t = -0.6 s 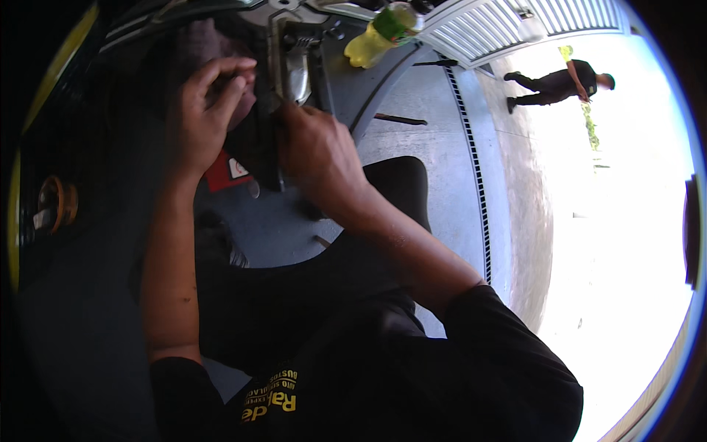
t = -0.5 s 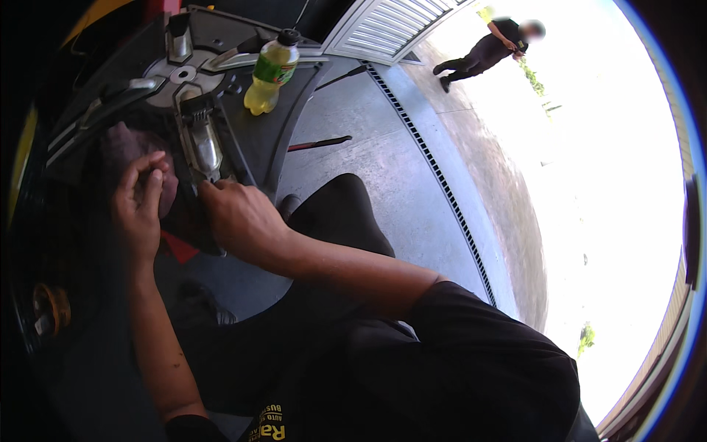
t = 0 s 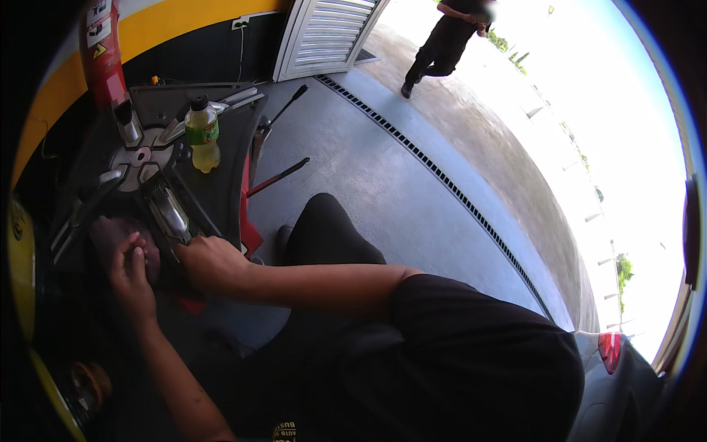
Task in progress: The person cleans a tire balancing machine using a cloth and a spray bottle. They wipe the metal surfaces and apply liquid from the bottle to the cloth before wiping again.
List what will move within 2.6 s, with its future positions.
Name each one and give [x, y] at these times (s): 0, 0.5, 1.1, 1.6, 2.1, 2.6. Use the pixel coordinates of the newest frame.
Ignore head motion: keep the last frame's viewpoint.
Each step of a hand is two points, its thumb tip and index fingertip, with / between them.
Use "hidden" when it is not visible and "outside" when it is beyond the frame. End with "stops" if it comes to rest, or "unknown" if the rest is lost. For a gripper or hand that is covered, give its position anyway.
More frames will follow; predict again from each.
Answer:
left hand: [133, 249]/[134, 235] [141, 242]/[140, 230] [141, 239]/[140, 225] [130, 245]/[128, 229] [136, 237]/[135, 220] [137, 261]/[121, 255]
right hand: [187, 269]/[185, 259] [188, 255]/[189, 253] [180, 186]/[179, 151] [175, 186]/[174, 180] [172, 188]/[172, 182] [140, 211]/[127, 175]

